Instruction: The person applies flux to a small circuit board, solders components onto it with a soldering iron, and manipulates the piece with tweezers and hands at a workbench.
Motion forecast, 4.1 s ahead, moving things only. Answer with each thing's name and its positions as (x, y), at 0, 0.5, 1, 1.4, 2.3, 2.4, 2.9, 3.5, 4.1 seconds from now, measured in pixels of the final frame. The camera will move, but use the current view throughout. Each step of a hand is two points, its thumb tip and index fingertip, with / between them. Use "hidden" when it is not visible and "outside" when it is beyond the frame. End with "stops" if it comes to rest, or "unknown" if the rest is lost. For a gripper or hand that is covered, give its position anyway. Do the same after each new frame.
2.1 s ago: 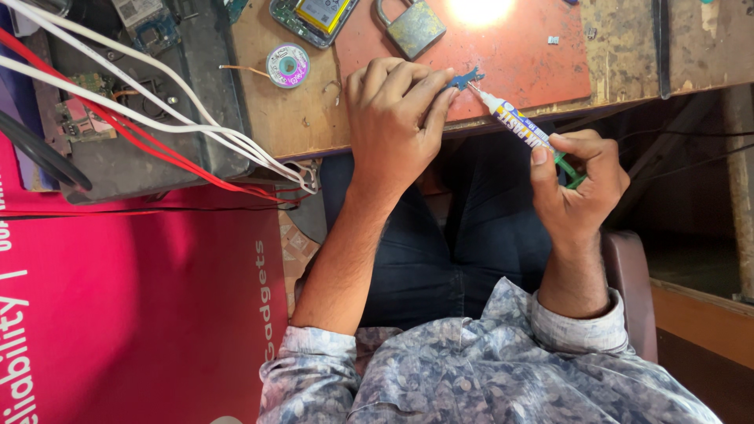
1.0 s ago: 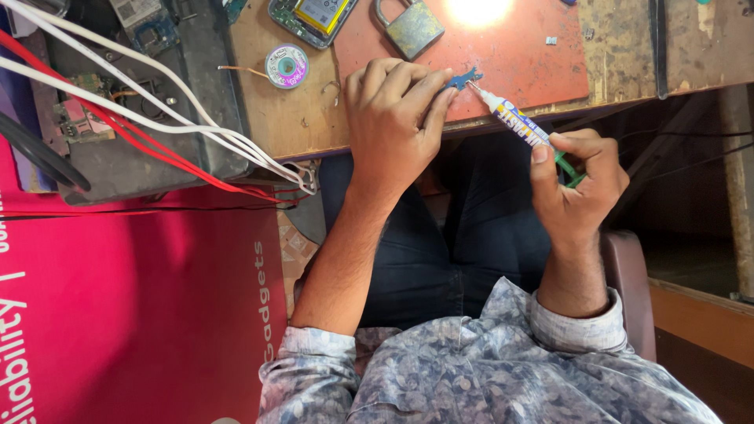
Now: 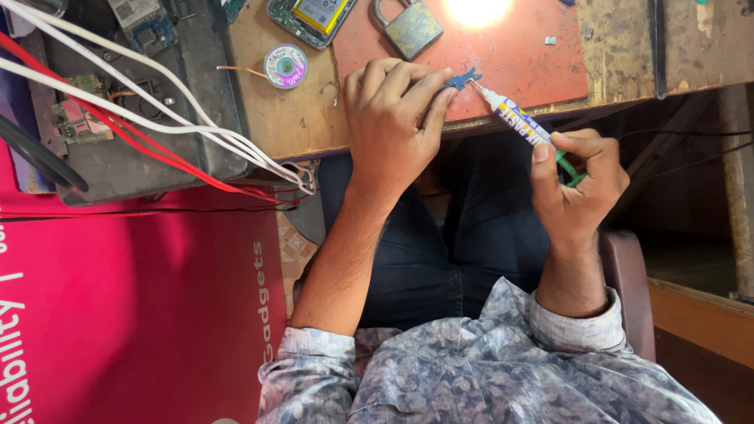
flux paste syringe with green plunger: (528, 127) (574, 128) hidden hidden hidden hidden hidden hidden hidden
black soldering iron: hidden hidden hidden hidden outside outside outside outside (540, 156)
right hand: (542, 141)/(562, 145) (599, 135)/(616, 140) unknown

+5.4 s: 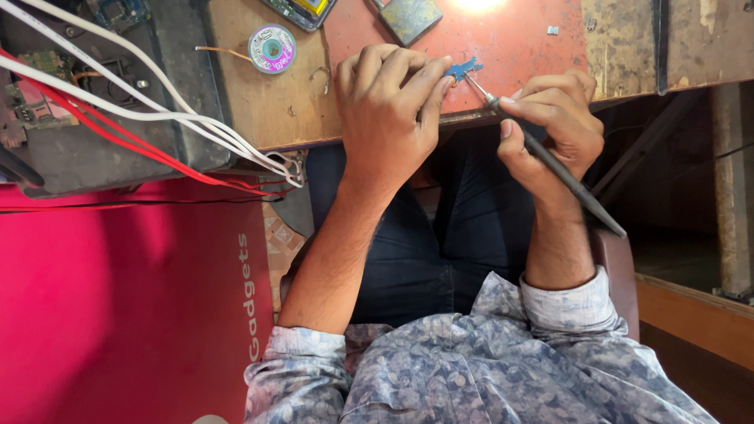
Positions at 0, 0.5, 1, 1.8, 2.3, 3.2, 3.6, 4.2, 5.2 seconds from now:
right hand: (503, 124)/(506, 104) (504, 123)/(506, 104) (507, 120)/(512, 101) (510, 119)/(513, 100) (505, 123)/(508, 104) (505, 122)/(508, 105) (504, 124)/(506, 106) (505, 120)/(511, 101) outside

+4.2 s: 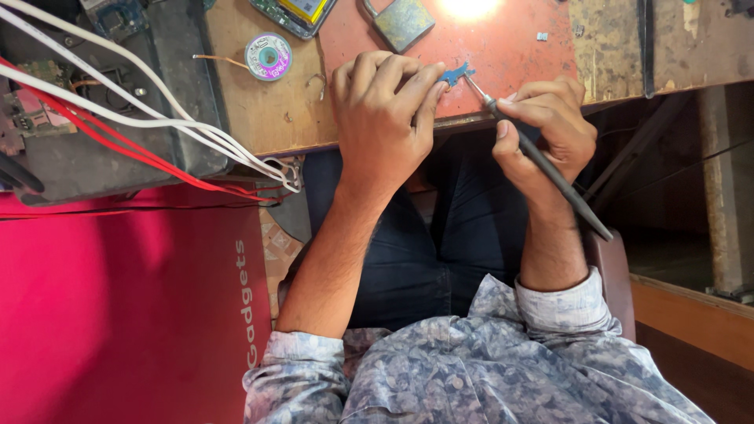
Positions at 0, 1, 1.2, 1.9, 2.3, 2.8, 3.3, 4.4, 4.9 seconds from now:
tiny silver connector: hidden hidden hidden hidden hidden (562, 64) (495, 98) (487, 91) (487, 91)
left hand: (443, 84)/(441, 67) (445, 79)/(444, 61) (449, 81)/(449, 62) (441, 85)/(441, 66) (441, 82)/(440, 62) (437, 82)/(435, 66) (434, 78)/(429, 57) (484, 118)/(474, 83) (500, 131)/(492, 87)
right hand: (499, 122)/(504, 103) outside outside (711, 27)/(712, 15) (589, 38)/(584, 21) (585, 56)/(591, 48) (508, 102)/(508, 95) (637, 54)/(626, 45) unknown

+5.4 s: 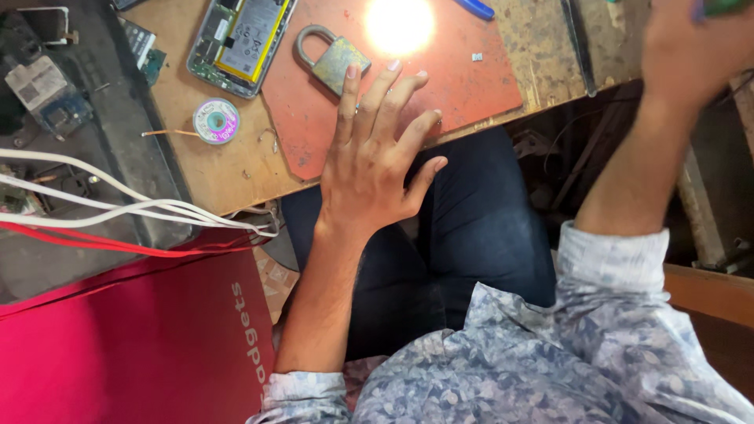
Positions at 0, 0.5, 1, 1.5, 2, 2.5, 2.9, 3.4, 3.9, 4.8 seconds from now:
flux paste syringe with green plunger: (713, 7) (530, 150) (510, 154) (511, 153) (510, 154) (512, 155) (514, 158) (514, 158) (511, 155) (562, 116)
right hand: outside/(674, 9) (565, 139)/(578, 130) (551, 137)/(558, 149) (551, 136)/(558, 149) (550, 138)/(559, 150) (553, 138)/(561, 152) (553, 140)/(562, 153) (552, 140)/(561, 154) (552, 139)/(558, 154) (551, 133)/(561, 130)

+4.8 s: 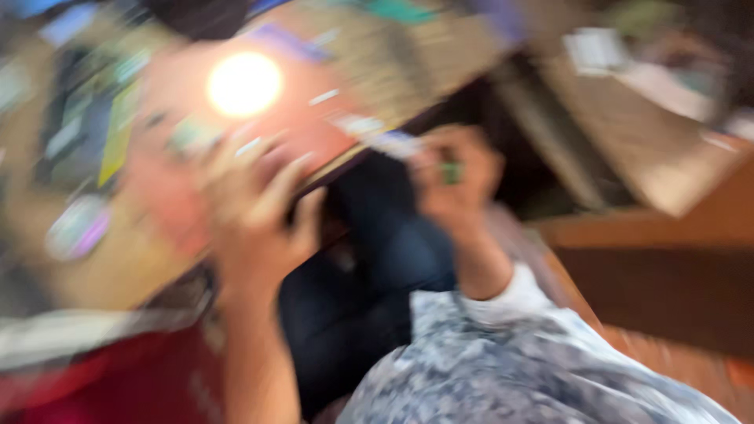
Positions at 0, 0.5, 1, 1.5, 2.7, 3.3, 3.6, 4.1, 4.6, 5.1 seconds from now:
flux paste syringe with green plunger: (395, 144) (444, 99) (444, 26) (433, 28) (433, 28) (433, 28) (433, 28) (433, 28) (433, 28) hidden
black soldering iron: hidden hidden hidden hidden (572, 118) (575, 113) (486, 152) (426, 167) (420, 172) (422, 173)
right hand: (421, 147)/(430, 142) (422, 136)/(431, 110) (448, 53)/(457, 27) outside (553, 74)/(555, 68) (557, 69)/(554, 62) (462, 117)/(460, 106) (376, 154)/(374, 147) (368, 164)/(366, 157) (372, 164)/(368, 158)

